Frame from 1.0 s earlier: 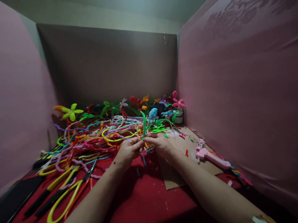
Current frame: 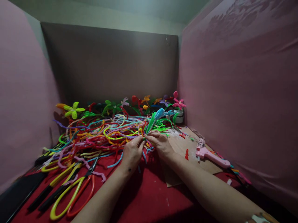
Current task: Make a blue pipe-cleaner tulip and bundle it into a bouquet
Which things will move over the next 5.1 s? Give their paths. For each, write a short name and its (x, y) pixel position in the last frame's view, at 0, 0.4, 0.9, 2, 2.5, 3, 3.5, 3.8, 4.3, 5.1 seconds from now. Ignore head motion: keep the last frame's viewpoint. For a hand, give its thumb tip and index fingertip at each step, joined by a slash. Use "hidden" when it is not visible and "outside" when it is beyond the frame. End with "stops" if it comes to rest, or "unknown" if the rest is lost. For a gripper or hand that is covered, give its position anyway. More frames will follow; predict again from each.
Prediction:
left hand: (146, 142)/(148, 143) (148, 139)/(147, 144) (149, 145)/(150, 146) (147, 139)/(150, 137) (146, 142)/(147, 144) (144, 140)/(146, 144) (147, 139)/(149, 142) (149, 137)/(148, 141) (133, 147)/(138, 145) (135, 146)/(135, 148)
right hand: (146, 137)/(146, 138) (146, 137)/(145, 136) (150, 143)/(145, 140) (147, 138)/(146, 138) (146, 137)/(147, 140) (144, 139)/(143, 141) (146, 138)/(143, 137) (150, 134)/(148, 133) (150, 134)/(148, 133) (148, 136)/(146, 135)

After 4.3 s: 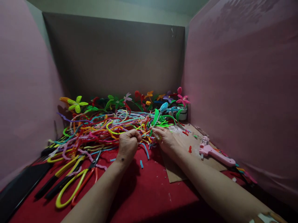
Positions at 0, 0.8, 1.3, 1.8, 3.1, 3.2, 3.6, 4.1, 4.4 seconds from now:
left hand: (135, 142)/(141, 140) (137, 141)/(137, 143) (146, 133)/(144, 125) (152, 138)/(152, 132) (149, 137)/(149, 137) (149, 137)/(149, 137) (148, 135)/(147, 137) (150, 136)/(149, 135) (149, 138)/(150, 135)
right hand: (153, 129)/(151, 129) (151, 131)/(149, 130) (151, 132)/(148, 131) (151, 132)/(149, 132) (150, 134)/(149, 134) (150, 133)/(148, 133) (148, 135)/(146, 137) (150, 134)/(147, 132) (150, 135)/(148, 134)

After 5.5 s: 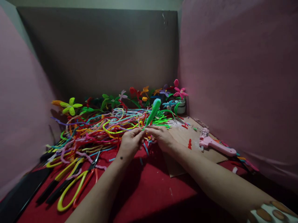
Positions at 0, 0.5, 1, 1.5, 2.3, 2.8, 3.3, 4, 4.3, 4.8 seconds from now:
blue pipe-cleaner tulip with green leaf: (151, 116) (149, 116) (148, 114) (152, 114) (149, 115) (150, 114) (149, 116) (145, 120) (140, 121) (142, 120)
left hand: (146, 131)/(146, 137) (146, 131)/(147, 136) (146, 130)/(145, 135) (147, 131)/(147, 137) (144, 131)/(146, 134) (146, 133)/(148, 135) (146, 132)/(146, 137) (146, 129)/(143, 130) (145, 132)/(142, 134) (143, 132)/(144, 135)
right hand: (146, 130)/(144, 131) (147, 131)/(146, 132) (146, 128)/(143, 131) (147, 129)/(144, 129) (147, 128)/(142, 129) (147, 128)/(146, 133) (144, 129)/(144, 132) (143, 134)/(143, 138) (140, 140)/(137, 141) (139, 139)/(137, 144)

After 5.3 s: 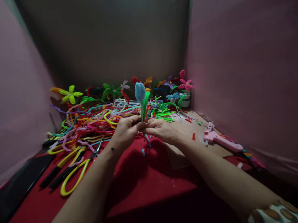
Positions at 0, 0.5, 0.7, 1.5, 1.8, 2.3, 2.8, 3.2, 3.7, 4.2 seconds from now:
blue pipe-cleaner tulip with green leaf: (143, 111) (143, 115) (143, 113) (139, 115) (138, 117) (141, 115) (140, 112) (138, 112) (139, 113) (138, 117)
left hand: (147, 125)/(148, 126) (148, 127)/(152, 124) (147, 125)/(150, 119) (148, 126)/(145, 129) (147, 128)/(145, 132) (148, 125)/(144, 128) (147, 127)/(145, 128) (145, 125)/(145, 126) (147, 126)/(143, 130) (147, 129)/(145, 135)
right hand: (142, 132)/(141, 136) (148, 135)/(144, 139) (146, 134)/(139, 139) (147, 131)/(148, 137) (147, 134)/(149, 138) (147, 129)/(147, 135) (147, 133)/(146, 137) (146, 132)/(146, 135) (145, 131)/(143, 135) (147, 135)/(144, 140)

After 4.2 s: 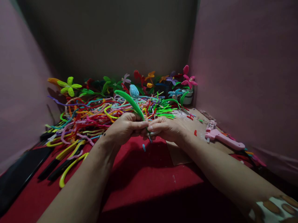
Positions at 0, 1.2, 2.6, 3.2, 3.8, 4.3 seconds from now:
blue pipe-cleaner tulip with green leaf: (140, 111) (140, 105) (138, 109) (143, 109) (139, 112) (137, 110)
left hand: (149, 124)/(146, 130) (147, 119)/(144, 125) (148, 120)/(139, 127) (147, 119)/(143, 126) (148, 126)/(138, 132) (149, 123)/(145, 127)
right hand: (149, 130)/(146, 135) (148, 128)/(147, 134) (146, 129)/(148, 136) (147, 130)/(145, 132) (143, 134)/(145, 140) (145, 130)/(145, 134)

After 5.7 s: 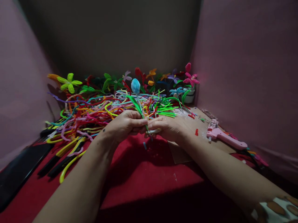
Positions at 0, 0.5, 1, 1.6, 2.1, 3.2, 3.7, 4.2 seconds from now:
blue pipe-cleaner tulip with green leaf: (139, 107) (139, 102) (143, 103) (140, 109) (138, 108) (140, 118) stops
scissors with red and yellow handles: (83, 154) (83, 154) (83, 154) (83, 154) (83, 154) (83, 154) (85, 163) (88, 174)
left hand: (149, 122)/(142, 127) (151, 117)/(144, 123) (151, 118)/(144, 124) (148, 123)/(145, 129) (145, 122)/(144, 127) (128, 127)/(125, 133) unknown
right hand: (150, 128)/(147, 133) (149, 125)/(148, 130) (148, 125)/(146, 131) (147, 132)/(152, 140) (146, 131)/(144, 135) (148, 134)/(151, 139) (145, 128)/(152, 137) (146, 127)/(148, 137)

